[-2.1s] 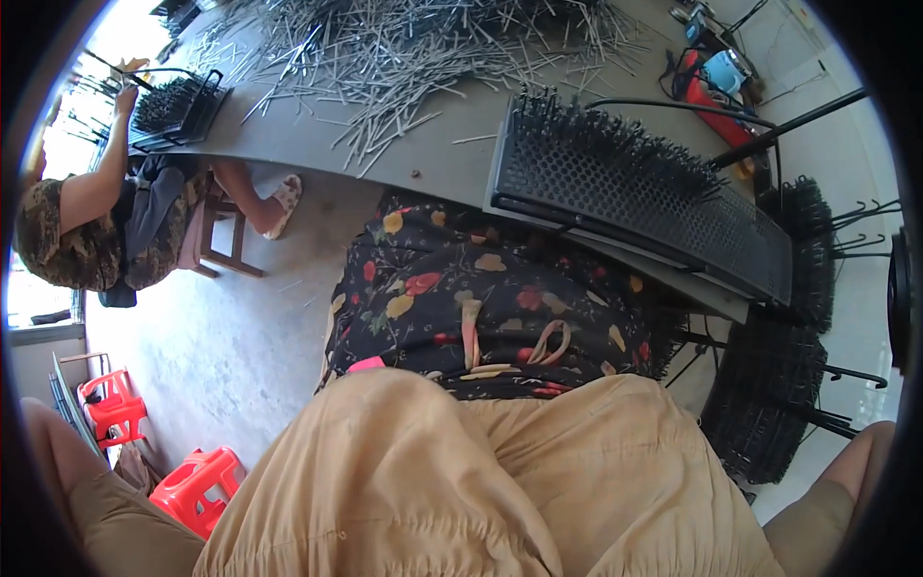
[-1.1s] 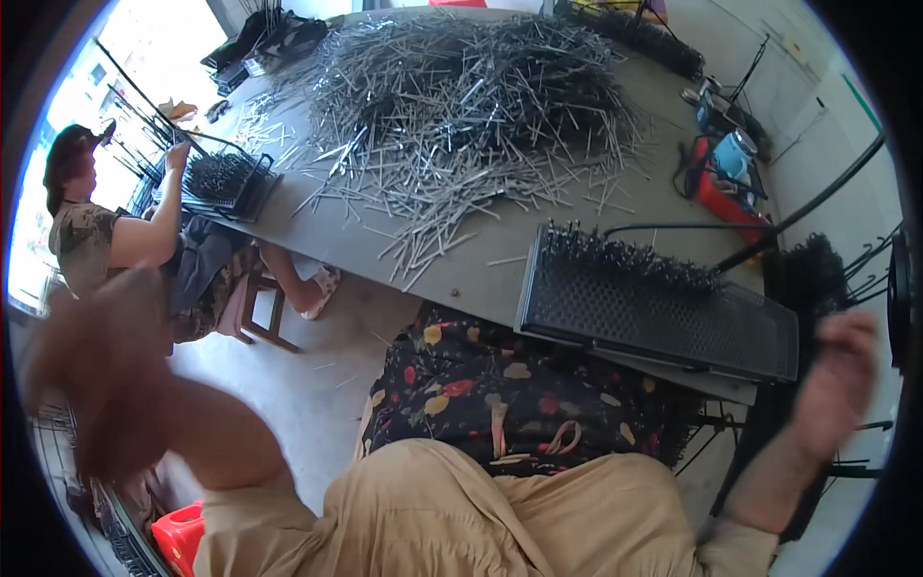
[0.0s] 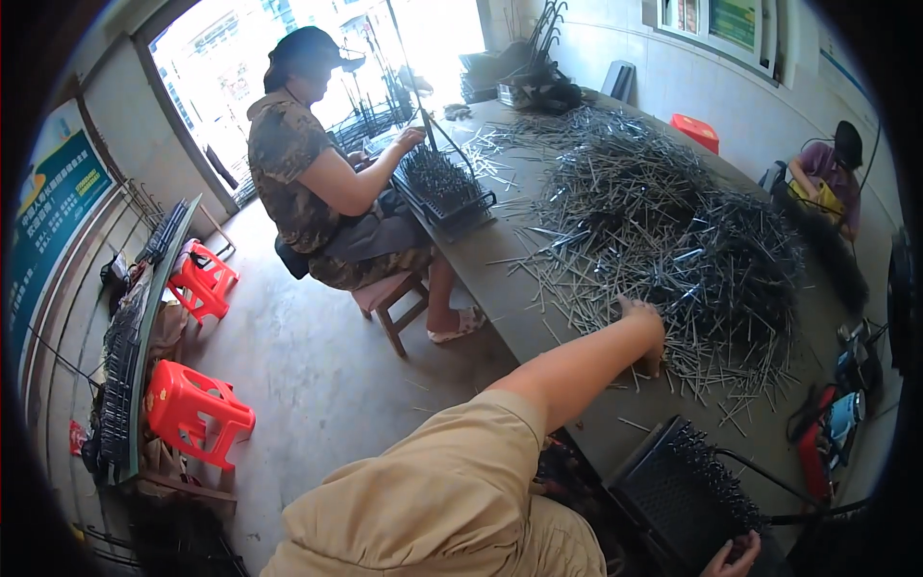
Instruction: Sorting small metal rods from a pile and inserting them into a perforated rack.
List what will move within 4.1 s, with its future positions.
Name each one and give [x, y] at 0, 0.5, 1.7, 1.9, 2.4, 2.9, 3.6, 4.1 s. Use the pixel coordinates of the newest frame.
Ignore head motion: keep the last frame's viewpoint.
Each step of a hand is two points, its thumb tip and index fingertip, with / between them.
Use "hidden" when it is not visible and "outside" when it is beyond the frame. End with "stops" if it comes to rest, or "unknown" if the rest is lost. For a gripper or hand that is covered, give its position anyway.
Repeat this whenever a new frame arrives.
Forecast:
bundle of thin metal rods: hidden hidden hidden hidden [645, 281] [688, 252] [678, 262] [660, 286]
left hand: [652, 372]/[650, 313] [647, 346]/[649, 315] [644, 314]/[642, 301] [642, 309]/[638, 298] [643, 297]/[639, 288] [663, 257]/[661, 247] [683, 235]/[681, 239] [676, 273]/[671, 277]

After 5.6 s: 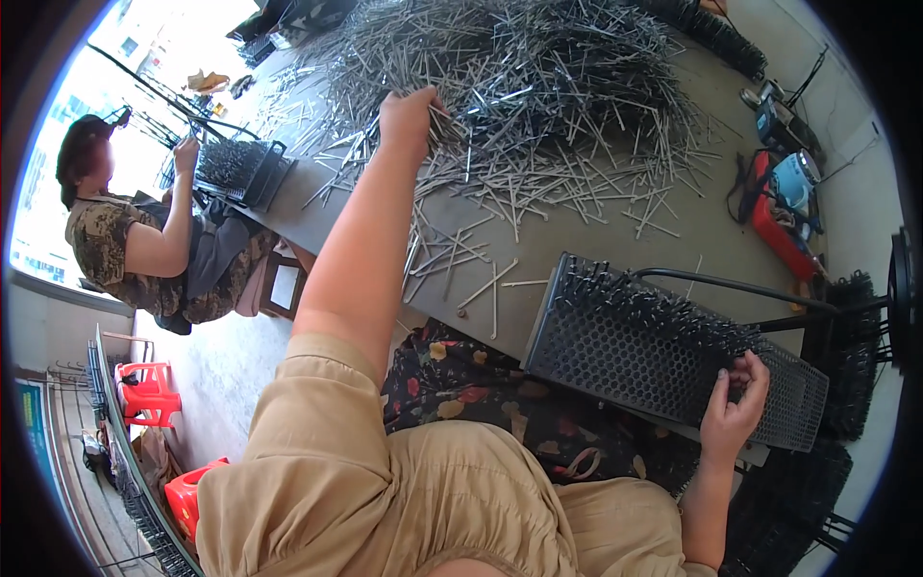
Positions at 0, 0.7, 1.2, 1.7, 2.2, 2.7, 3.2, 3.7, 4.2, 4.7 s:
bundle of thin metal rods: [430, 115] [491, 341] [522, 524] [526, 508] [540, 482] [549, 470] [553, 455] [524, 438] [516, 417] [512, 424]
left hand: [431, 89]/[434, 97] [524, 289]/[527, 317] [549, 529]/[553, 522] [540, 518]/[566, 505] [554, 499]/[562, 495] [550, 499]/[560, 491] [559, 488]/[557, 482] [539, 430]/[535, 429] [512, 372]/[499, 367] [532, 402]/[517, 383]
right hand: [730, 374]/[748, 350] [659, 415]/[677, 371] [541, 496]/[531, 418] [573, 452]/[551, 469] [635, 393]/[606, 415] [648, 382]/[628, 393] [645, 382]/[629, 384] [587, 406]/[573, 413] [538, 427]/[520, 424] [513, 456]/[504, 436]

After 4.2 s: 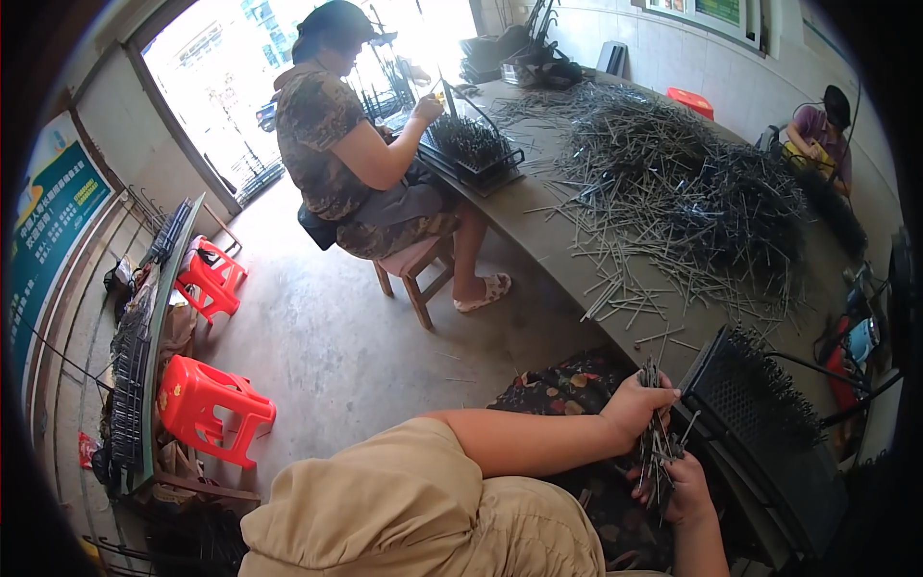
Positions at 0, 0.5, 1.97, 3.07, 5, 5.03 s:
bundle of thin metal rods: [656, 436] [659, 435] [660, 428] [651, 435] [627, 401] [629, 414]
left hand: [678, 390]/[668, 385] [688, 415]/[680, 398] [684, 364]/[676, 379] [665, 348]/[660, 368] [649, 331]/[636, 357] [656, 357]/[643, 381]
right hand: [665, 453]/[647, 450] [647, 465]/[634, 454] [646, 457]/[633, 453] [641, 454]/[630, 462] [718, 425]/[704, 454] [716, 426]/[701, 452]

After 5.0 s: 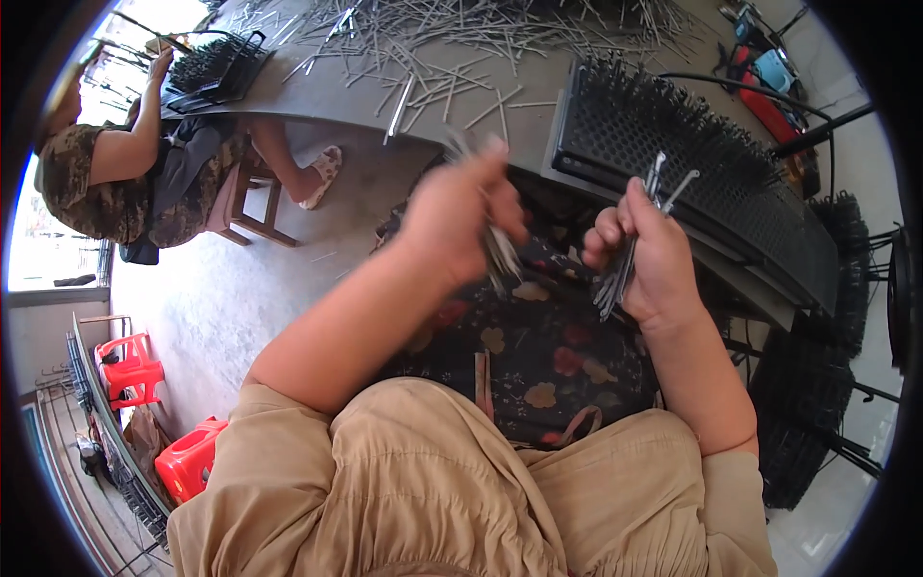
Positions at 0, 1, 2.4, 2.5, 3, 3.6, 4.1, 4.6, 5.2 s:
bundle of thin metal rods: [487, 219] [590, 274] [369, 101] [377, 101] [410, 116] [481, 151] [540, 177] [592, 203] [550, 197]
left hand: [483, 131]/[482, 168] [590, 302]/[591, 274] [381, 95]/[353, 103] [395, 95]/[358, 100] [410, 56]/[404, 55] [510, 131]/[506, 140] [593, 311]/[595, 299] [609, 233]/[609, 241] [568, 245]/[570, 245]
right hand: [625, 185]/[622, 227] [575, 300]/[572, 218] [601, 211]/[615, 176] [591, 216]/[600, 176] [592, 217]/[590, 194] [612, 209]/[636, 168] [610, 267]/[625, 243] [671, 226]/[677, 211] [630, 181]/[623, 146]

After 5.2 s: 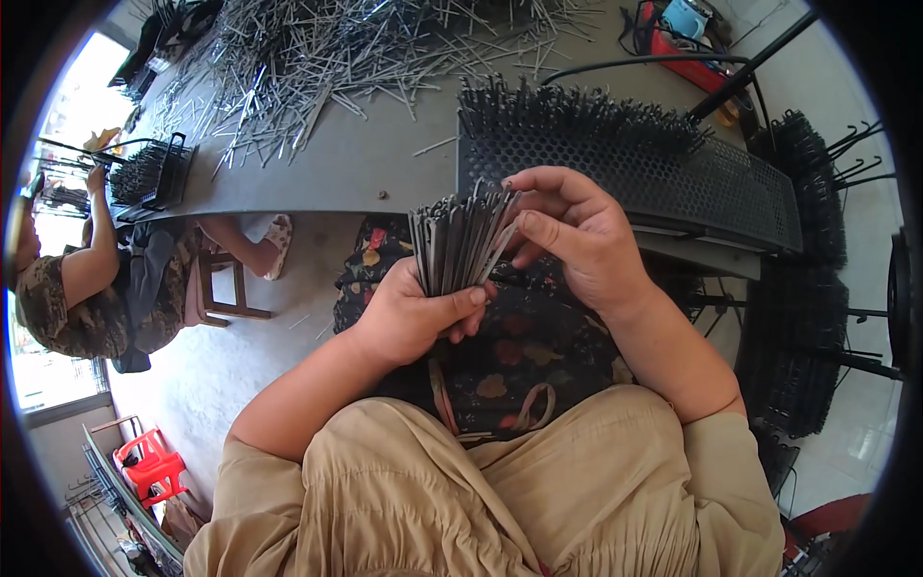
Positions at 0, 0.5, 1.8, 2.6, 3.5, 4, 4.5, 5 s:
bundle of thin metal rods: [456, 252] [406, 232] [403, 222] [404, 218] [404, 223] [406, 227] stops
small bunch of thin metal rods: hidden [450, 204] [566, 98] [549, 102] [534, 105] [535, 105] [504, 108] [495, 104]
left hand: [483, 293]/[487, 290] [437, 257]/[442, 252] [437, 250]/[436, 249] [436, 246]/[435, 247] [436, 253]/[433, 250] [439, 255]/[436, 254] stops
right hand: [523, 218]/[513, 180] [461, 194]/[461, 172] [600, 84]/[604, 67] [576, 82]/[576, 66] [576, 79]/[580, 62] [571, 89]/[572, 74] [527, 89]/[519, 73] [514, 92]/[501, 77]

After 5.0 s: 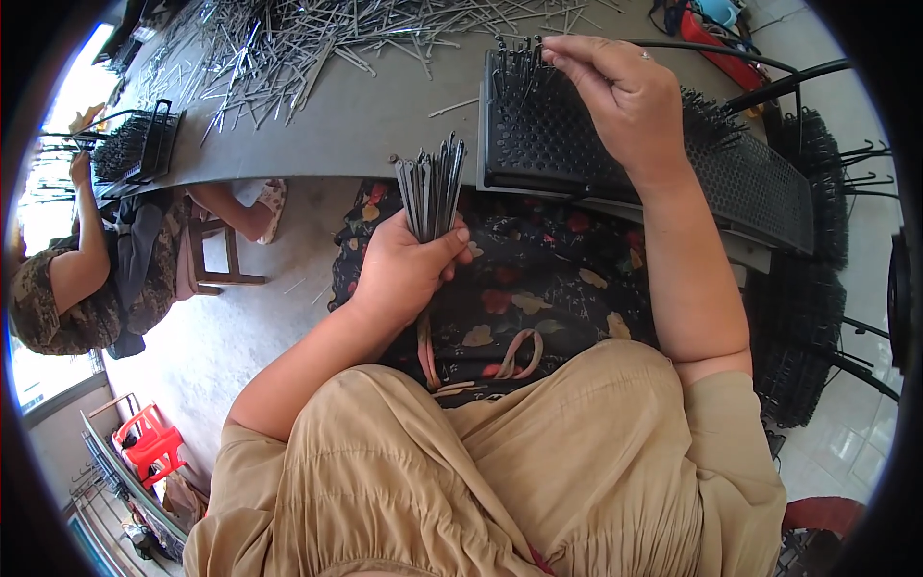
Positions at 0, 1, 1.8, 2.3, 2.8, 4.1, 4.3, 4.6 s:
bundle of thin metal rods: [430, 199] [431, 201] [421, 201] [426, 197] [423, 202] [516, 195] [511, 200] [494, 182]
thin flat metal rod: hidden hidden hidden hidden hidden hidden [563, 187] [588, 145]
left hand: [465, 233]/[460, 232] [467, 235]/[461, 235] [457, 237]/[451, 234] [460, 233]/[454, 230] [455, 234]/[451, 237] [553, 224]/[557, 211] [552, 231]/[551, 218] [534, 208]/[531, 211]
right hand: [560, 62]/[547, 44] [561, 70]/[550, 50] [541, 50]/[553, 50] [546, 44]/[562, 43] [535, 64]/[530, 51] [564, 192]/[564, 180] [570, 188]/[571, 170] [609, 123]/[621, 88]

